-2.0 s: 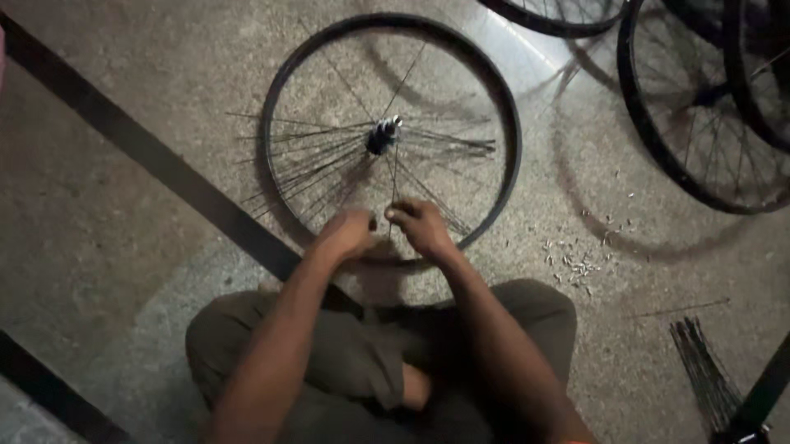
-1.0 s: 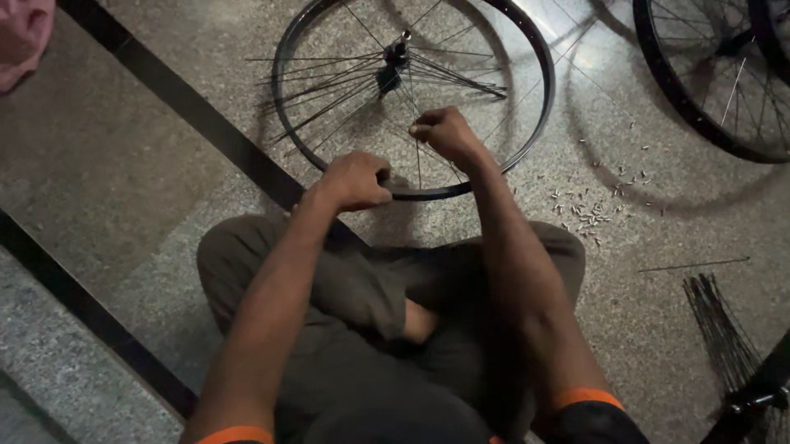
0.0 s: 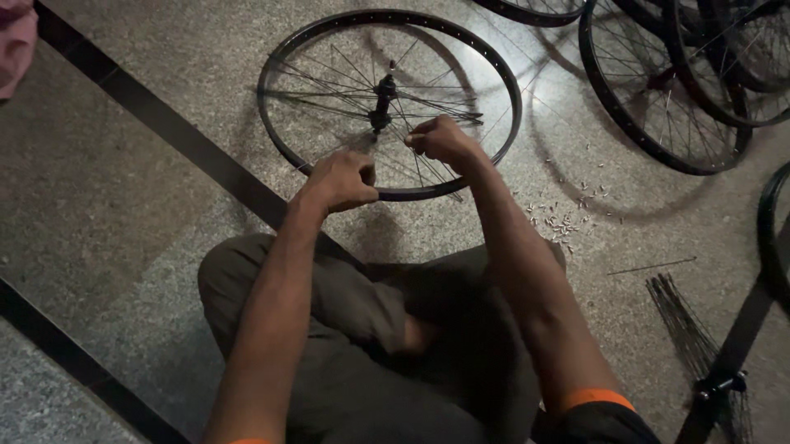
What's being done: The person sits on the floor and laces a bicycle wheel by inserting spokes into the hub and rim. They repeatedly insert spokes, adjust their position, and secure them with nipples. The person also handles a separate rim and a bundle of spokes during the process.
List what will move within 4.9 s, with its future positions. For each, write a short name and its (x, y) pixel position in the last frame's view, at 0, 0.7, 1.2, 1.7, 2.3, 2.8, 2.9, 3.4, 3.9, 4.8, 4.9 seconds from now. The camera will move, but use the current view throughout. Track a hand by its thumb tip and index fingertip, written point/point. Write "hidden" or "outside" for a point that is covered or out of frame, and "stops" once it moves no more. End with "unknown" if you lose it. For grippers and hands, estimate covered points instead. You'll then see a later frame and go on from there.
partly laced black bicycle wheel: (389, 104) (389, 109) (386, 106) (387, 104) (384, 105) (367, 114) (364, 124) stops
left hand: (370, 194)/(363, 183) (368, 202)/(361, 195) (369, 198)/(360, 189) (368, 199)/(358, 190) (366, 198)/(357, 190) (354, 222)/(347, 215) (360, 227)/(352, 217) (362, 236)/(350, 226) (396, 229)/(389, 228) stops
right hand: (407, 139)/(410, 146) (407, 137)/(408, 138) (407, 140)/(410, 142) (409, 137)/(409, 139) (408, 142)/(410, 143) (394, 182)/(394, 180) (390, 188)/(390, 185) (389, 198)/(388, 195) (408, 193)/(409, 186) (412, 196)/(409, 197) (412, 197)/(409, 198)

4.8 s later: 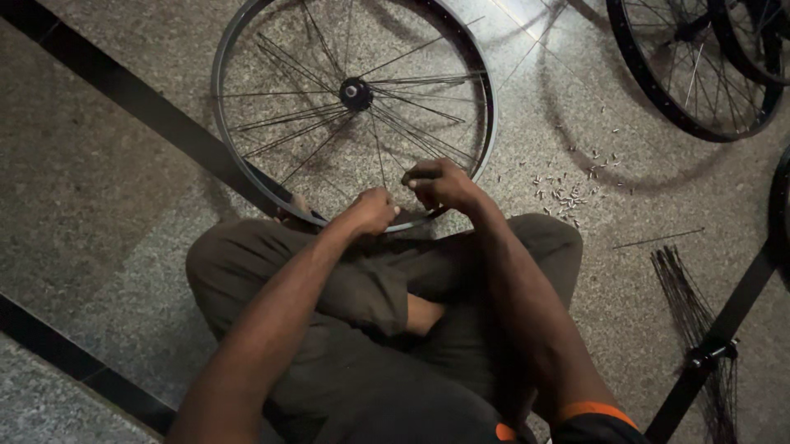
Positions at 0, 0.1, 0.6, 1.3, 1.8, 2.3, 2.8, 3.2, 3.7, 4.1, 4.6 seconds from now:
partly laced black bicycle wheel: (354, 105) (353, 104) (353, 104) (348, 104) (355, 132) (361, 126) (347, 114) (317, 103) (318, 99) (298, 109) (297, 106)
left hand: (396, 211)/(386, 213) (396, 212)/(384, 211) (387, 211)/(378, 199) (379, 213)/(370, 210) (380, 188)/(375, 185) (384, 166)/(385, 160) (372, 161)/(374, 156) (357, 144)/(358, 137) (351, 138)/(348, 125) (336, 126)/(335, 112) (339, 147)/(337, 127)
right hand: (410, 184)/(405, 185) (410, 185)/(406, 186) (405, 184)/(406, 184) (398, 192)/(397, 188) (405, 218)/(400, 213) (415, 187)/(417, 180) (432, 169)/(437, 170) (436, 137)/(440, 125) (437, 153)/(437, 146) (429, 151)/(426, 146) (425, 147)/(424, 134)

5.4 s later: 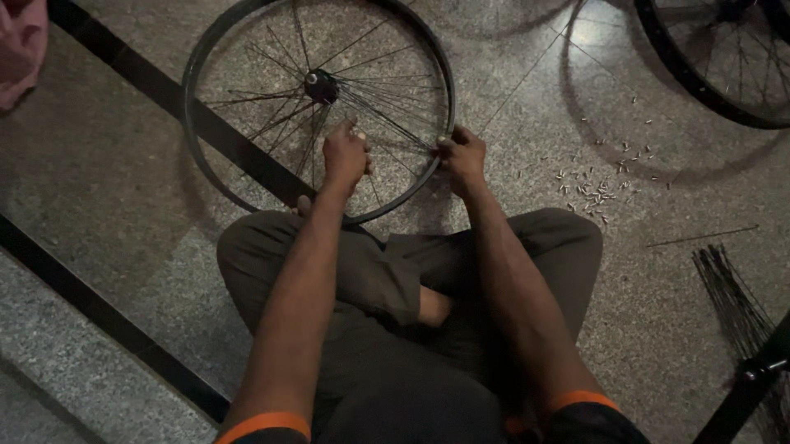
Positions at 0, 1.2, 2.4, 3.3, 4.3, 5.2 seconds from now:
handful of silver spoke nipples: hidden hidden hidden (603, 177) (617, 200) (412, 218)
left hand: (357, 137)/(354, 115) (380, 194)/(371, 189) (379, 194)/(378, 191) (381, 201)/(379, 201) (380, 183)/(383, 194) (381, 175)/(385, 181)
right hand: (441, 138)/(440, 132) (437, 136)/(441, 131) (474, 129)/(497, 117) (565, 188)/(588, 166) (615, 164)/(618, 162) (409, 208)/(408, 204)

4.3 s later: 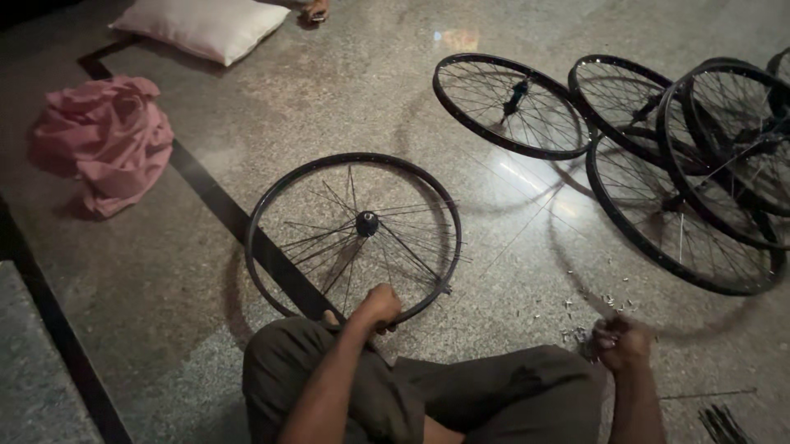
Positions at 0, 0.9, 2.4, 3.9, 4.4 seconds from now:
handful of silver spoke nipples: (605, 337) (421, 339) (406, 335) (407, 332) (409, 329)
left hand: (395, 304)/(397, 315) (397, 297)/(400, 302) (402, 293)/(401, 301) (402, 294)/(400, 296) (400, 286)/(398, 280)
right hand: (598, 304)/(601, 302) (419, 329)/(418, 326) (412, 320)/(408, 319) (414, 319)/(410, 320) (412, 317)/(410, 313)

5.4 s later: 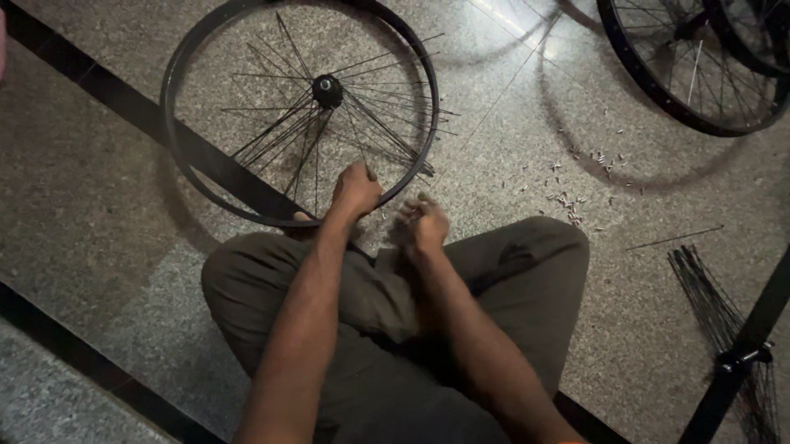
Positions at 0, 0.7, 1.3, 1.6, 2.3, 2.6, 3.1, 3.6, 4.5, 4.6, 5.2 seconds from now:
partly laced black bicycle wheel: (300, 109) (307, 122) (306, 135) (307, 134) (299, 122) (297, 122) (296, 120) (295, 118) (305, 117) (316, 120) (335, 120)
handful of silver spoke nipples: (413, 212) (430, 198) (427, 209) (420, 212) (417, 211) (417, 211) (420, 211) (419, 199) hidden hidden hidden
left hand: (373, 183)/(369, 178) (377, 178)/(363, 152) (407, 206)/(401, 201) (407, 206)/(401, 200) (399, 202)/(394, 196) (399, 207)/(393, 198) (395, 196)/(394, 196) (396, 196)/(393, 196) (420, 213)/(401, 195) (419, 219)/(406, 206) (390, 227)/(387, 224)
right hand: (422, 202)/(419, 195) (430, 193)/(430, 190) (425, 203)/(423, 200) (420, 205)/(418, 201) (416, 204)/(415, 199) (414, 201)/(414, 197) (421, 201)/(424, 191) (418, 194)/(418, 190) (369, 160)/(388, 143) (373, 157)/(390, 150) (409, 153)/(426, 161)

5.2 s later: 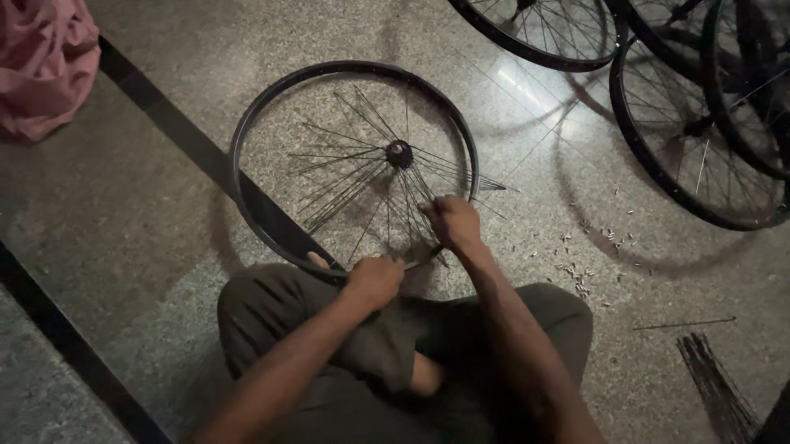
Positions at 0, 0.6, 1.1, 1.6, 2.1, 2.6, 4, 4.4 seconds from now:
partly laced black bicycle wheel: (354, 169) (367, 170) (374, 170) (378, 175) (384, 172) (363, 170) (358, 168) (357, 169)
left hand: (393, 275)/(391, 271) (409, 278)/(407, 267) (412, 279)/(414, 266) (412, 284)/(412, 278) (422, 251)/(410, 249) (424, 192)/(397, 182) (409, 192)/(394, 178) (406, 192)/(395, 177)
right hand: (420, 207)/(435, 215) (414, 199)/(425, 210) (411, 206)/(420, 214) (419, 211)/(436, 217) (423, 207)/(438, 208) (429, 204)/(436, 197) (422, 219)/(424, 210) (446, 183)/(453, 173)

